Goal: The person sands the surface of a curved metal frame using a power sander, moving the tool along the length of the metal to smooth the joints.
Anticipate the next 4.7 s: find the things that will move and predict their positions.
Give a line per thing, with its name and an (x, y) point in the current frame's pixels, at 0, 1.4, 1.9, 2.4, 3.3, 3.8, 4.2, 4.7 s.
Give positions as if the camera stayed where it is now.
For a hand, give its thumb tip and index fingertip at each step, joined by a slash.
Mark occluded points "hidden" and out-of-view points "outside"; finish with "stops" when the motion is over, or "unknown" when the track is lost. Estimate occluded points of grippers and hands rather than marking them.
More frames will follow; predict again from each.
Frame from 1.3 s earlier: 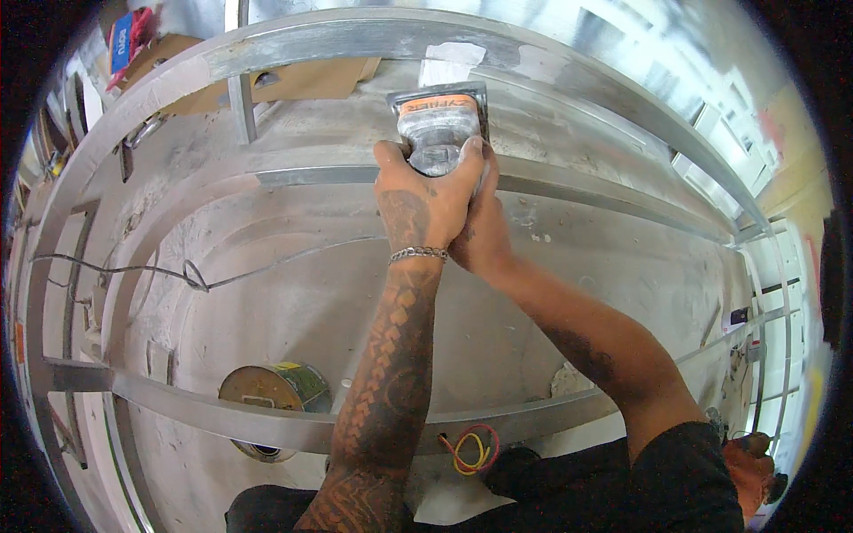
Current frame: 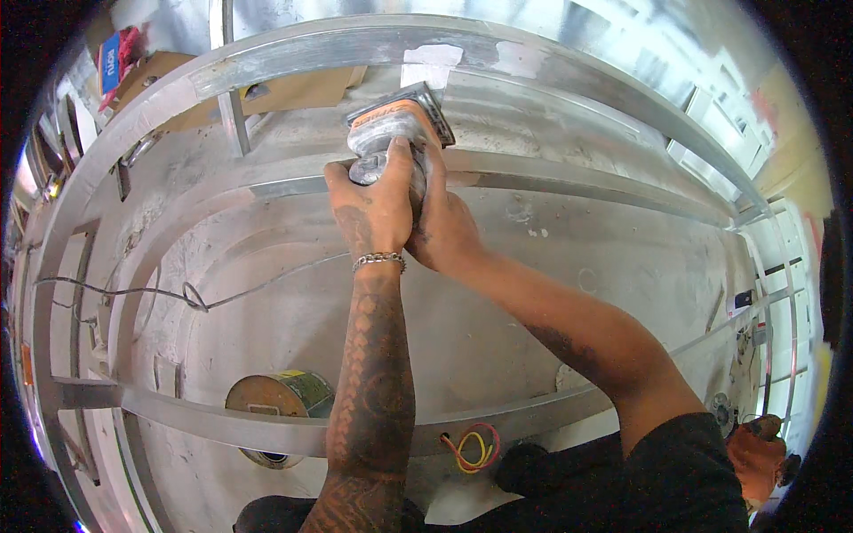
orange and gray power sander: (396, 133) (431, 123) (456, 120) (463, 118) (436, 116) (443, 114) (459, 115) (478, 108)
left hand: (404, 138)/(364, 162) (470, 135)/(407, 148) (507, 138)/(431, 140) (511, 136)/(438, 137) (476, 125)/(409, 137) (487, 126)/(414, 135) (511, 131)/(437, 137) (530, 136)/(453, 134)
right hand: (392, 214)/(435, 137) (420, 203)/(484, 136) (438, 202)/(501, 141) (444, 189)/(495, 142) (421, 195)/(480, 130) (426, 193)/(492, 127) (442, 191)/(503, 131) (501, 173)/(515, 138)

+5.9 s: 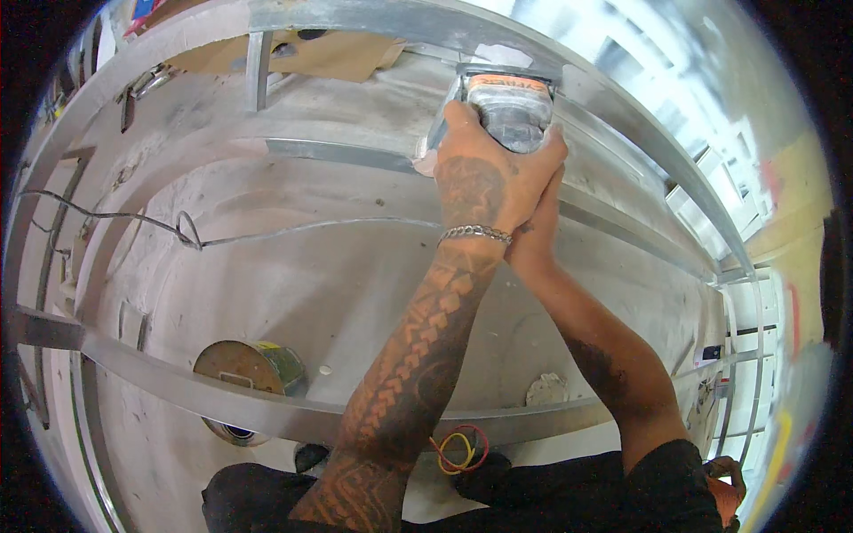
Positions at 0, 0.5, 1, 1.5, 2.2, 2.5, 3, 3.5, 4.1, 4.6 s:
orange and gray power sander: (509, 105) (505, 102) (510, 101) (506, 113) (532, 113) (535, 110) (524, 108) (518, 108) (520, 110) (546, 121)
left hand: (556, 133)/(480, 120) (550, 132)/(476, 119) (555, 128)/(482, 117) (550, 139)/(480, 124) (583, 155)/(509, 130) (581, 148)/(506, 124) (570, 145)/(495, 125) (564, 140)/(487, 122) (569, 142)/(493, 126) (591, 162)/(519, 131)
right hand: (475, 180)/(544, 137) (473, 178)/(545, 130) (475, 176)/(549, 129) (477, 186)/(540, 141) (540, 178)/(547, 148) (557, 172)/(547, 147) (492, 178)/(558, 142) (482, 183)/(556, 145) (492, 175)/(560, 137) (570, 191)/(572, 165)

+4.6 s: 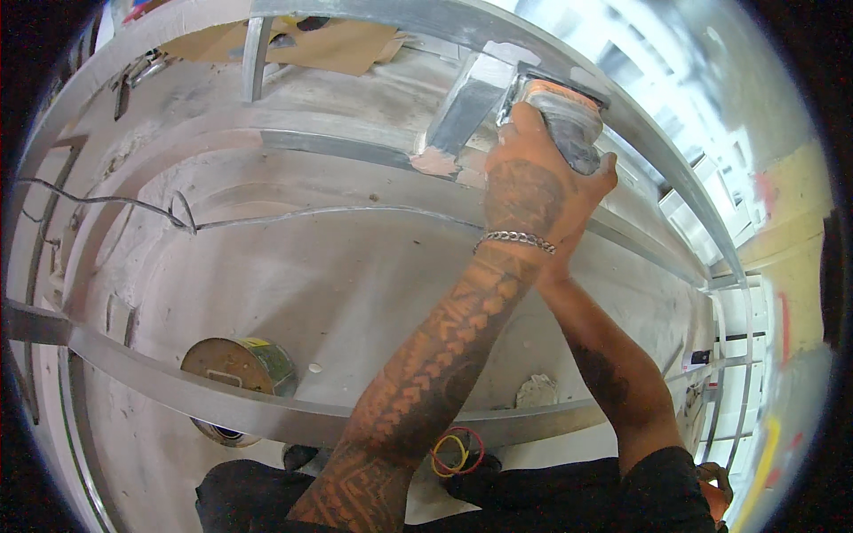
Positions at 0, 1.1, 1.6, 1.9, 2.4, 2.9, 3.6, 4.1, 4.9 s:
orange and gray power sander: (561, 117) (554, 123) (545, 123) (535, 129) (533, 126) (527, 106) (557, 101) (560, 106) (549, 99)
left hand: (606, 160)/(536, 125) (598, 161)/(527, 134) (589, 159)/(522, 139) (577, 159)/(512, 143) (574, 157)/(509, 141) (574, 133)/(498, 119) (607, 141)/(527, 114) (609, 145)/(535, 119) (596, 134)/(517, 111)
right hand: (582, 188)/(581, 163) (520, 185)/(583, 157) (530, 177)/(561, 157) (519, 188)/(570, 154) (499, 196)/(568, 158) (489, 183)/(568, 135) (541, 169)/(584, 141) (521, 173)/(592, 143) (517, 158)/(587, 127)

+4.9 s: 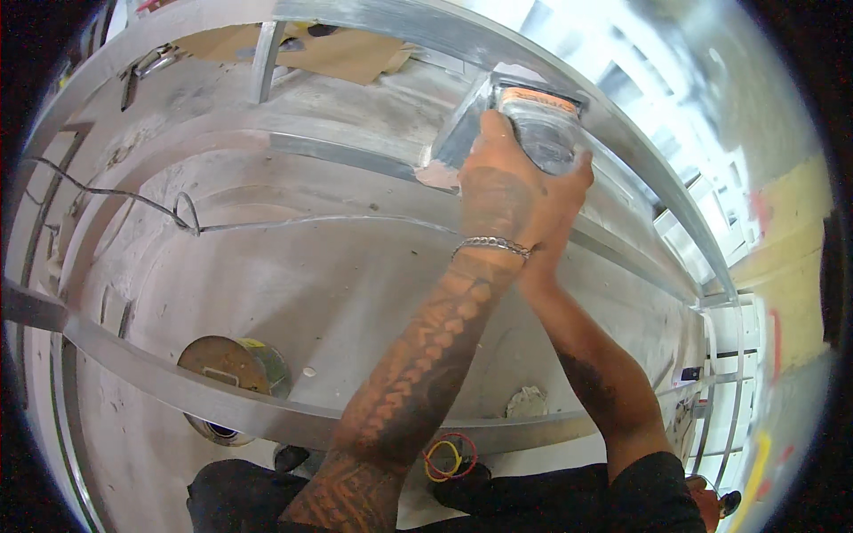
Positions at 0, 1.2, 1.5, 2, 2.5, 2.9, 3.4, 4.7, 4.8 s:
orange and gray power sander: (540, 123) (523, 125) (538, 130) (523, 128) (552, 110) (573, 129) (548, 126) (476, 137) (476, 138)
left hand: (583, 159)/(508, 133) (566, 156)/(496, 136) (581, 167)/(510, 146) (564, 156)/(497, 138) (599, 151)/(520, 119) (615, 179)/(552, 135) (596, 169)/(521, 138) (477, 135)/(428, 153) (467, 135)/(427, 154)
right hand: (506, 179)/(575, 150) (494, 192)/(564, 152) (507, 190)/(569, 159) (484, 193)/(564, 156) (533, 182)/(575, 154) (542, 206)/(544, 183) (573, 196)/(550, 172) (461, 218)/(490, 145) (459, 220)/(488, 145)

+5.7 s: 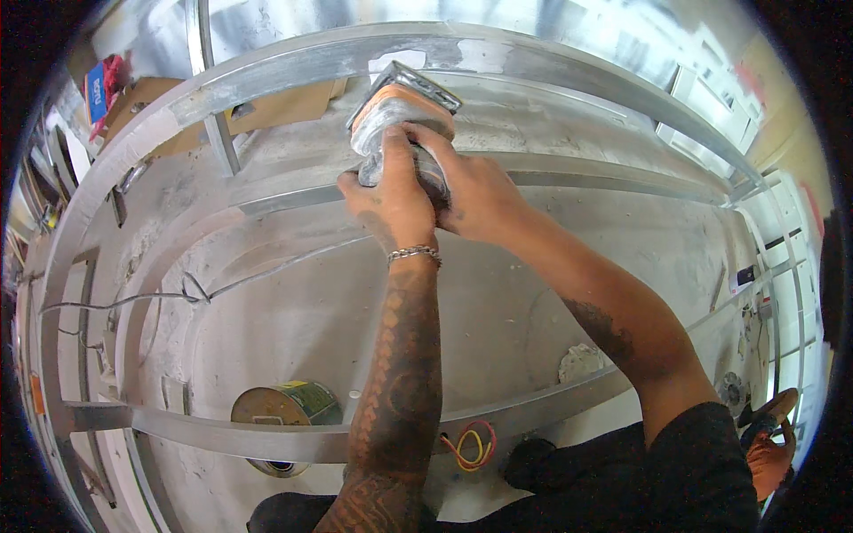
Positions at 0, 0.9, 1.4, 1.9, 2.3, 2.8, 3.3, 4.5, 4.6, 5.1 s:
orange and gray power sander: (401, 124) (387, 126) (401, 130) (385, 122) (381, 120) (400, 101) (398, 97) (401, 87) stops
left hand: (388, 125)/(373, 157) (358, 130)/(355, 156) (393, 132)/(377, 160) (360, 123)/(355, 151) (351, 121)/(348, 148) (408, 91)/(367, 128) (409, 78)/(363, 122) (425, 73)/(359, 113) (432, 74)/(362, 109) (437, 66)/(363, 90)
right hand: (420, 204)/(414, 126) (404, 203)/(391, 125) (419, 209)/(416, 132) (394, 202)/(389, 120) (388, 205)/(384, 121) (398, 190)/(433, 99) (391, 188)/(429, 95) (393, 178)/(442, 89) (393, 174)/(448, 84) (386, 177)/(447, 93)

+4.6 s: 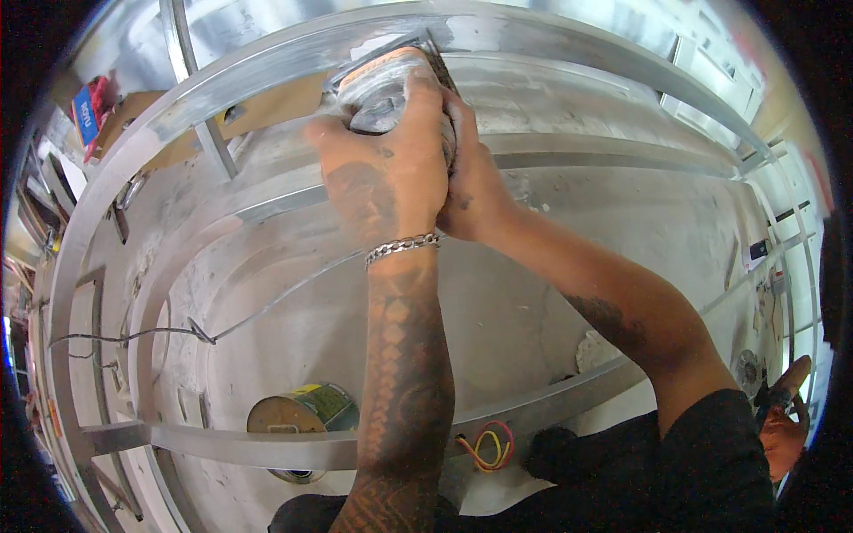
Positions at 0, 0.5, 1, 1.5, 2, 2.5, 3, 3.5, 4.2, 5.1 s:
orange and gray power sander: (389, 88) (385, 83) (378, 85) (399, 72) (457, 61) (372, 96) (390, 60) (368, 116) (384, 109) (382, 96)
left hand: (421, 75)/(347, 119) (425, 66)/(345, 98) (422, 77)/(345, 116) (451, 73)/(364, 101) (535, 77)/(425, 86) (442, 107)/(349, 121) (464, 92)/(356, 81) (375, 130)/(350, 132) (395, 133)/(368, 131) (409, 110)/(365, 123)
right hand: (389, 187)/(442, 81) (382, 191)/(441, 88) (386, 187)/(438, 82) (402, 177)/(466, 77) (448, 168)/(495, 101) (379, 183)/(420, 111) (360, 121)/(421, 79) (338, 184)/(393, 110) (358, 177)/(401, 109) (353, 173)/(390, 104)

